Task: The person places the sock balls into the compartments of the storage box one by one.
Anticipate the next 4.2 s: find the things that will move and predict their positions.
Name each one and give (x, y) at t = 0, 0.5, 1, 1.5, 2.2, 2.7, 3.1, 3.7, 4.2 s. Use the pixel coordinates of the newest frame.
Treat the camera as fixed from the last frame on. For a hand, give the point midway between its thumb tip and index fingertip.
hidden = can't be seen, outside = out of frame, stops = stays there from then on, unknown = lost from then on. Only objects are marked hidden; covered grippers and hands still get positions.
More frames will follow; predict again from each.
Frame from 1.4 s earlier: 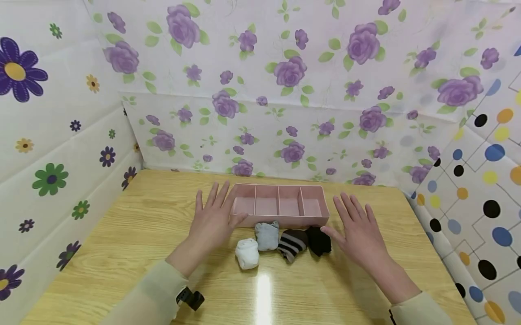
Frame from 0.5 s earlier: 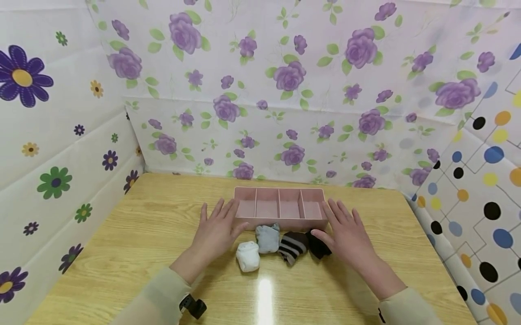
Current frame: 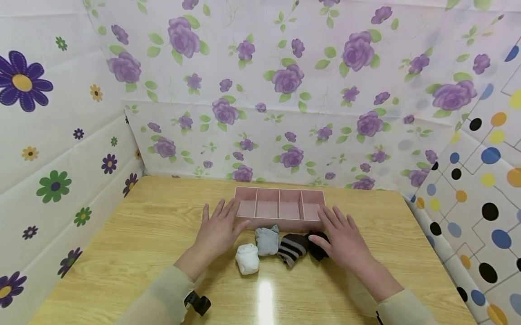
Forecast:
left hand: (241, 209) (243, 206) (247, 204) (247, 210) (248, 224) (249, 237) (250, 252) (247, 256) (246, 255)
right hand: (310, 221) (313, 224) (308, 217) (313, 206) unknown

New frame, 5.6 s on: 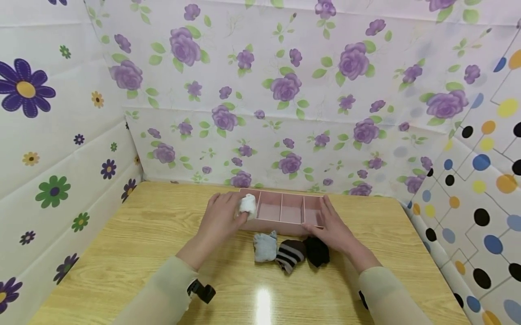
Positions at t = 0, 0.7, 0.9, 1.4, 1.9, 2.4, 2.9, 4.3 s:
left hand: (244, 203) (247, 199) (247, 199) (249, 200) (252, 199) (253, 204) (259, 218) (266, 243)

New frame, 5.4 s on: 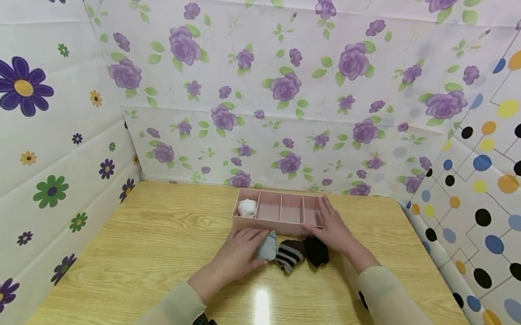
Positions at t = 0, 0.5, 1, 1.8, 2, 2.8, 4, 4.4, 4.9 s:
light blue-gray sock ball: (267, 247) (267, 248) (268, 247) (269, 234) (269, 229) (274, 205) (272, 207) stops
left hand: (265, 243) (264, 243) (263, 243) (266, 232) (266, 226) (271, 203) (269, 203) (270, 204) (274, 203)

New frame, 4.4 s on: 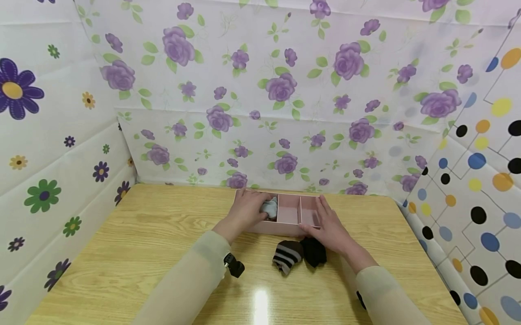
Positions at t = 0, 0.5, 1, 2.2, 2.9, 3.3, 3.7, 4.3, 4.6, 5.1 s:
left hand: (267, 204) (272, 204) (275, 209) (286, 242) (289, 254) stops

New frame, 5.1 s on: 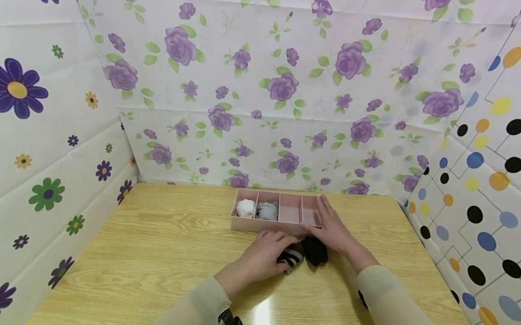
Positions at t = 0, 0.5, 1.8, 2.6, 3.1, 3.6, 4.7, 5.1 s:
dark striped sock ball: (291, 256) (290, 257) (290, 231) (292, 208) (295, 204) (295, 205) (293, 208) (292, 210)
left hand: (289, 251) (289, 250) (288, 226) (289, 205) (292, 199) (292, 199) (289, 202) (290, 204)

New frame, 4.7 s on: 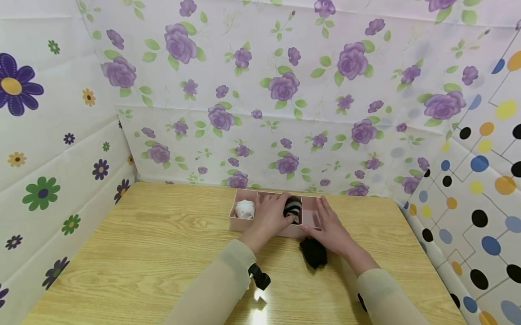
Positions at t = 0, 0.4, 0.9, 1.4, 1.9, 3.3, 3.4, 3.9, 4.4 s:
left hand: (289, 203) (290, 205) (288, 204) (277, 203) (260, 202) (245, 203) stops

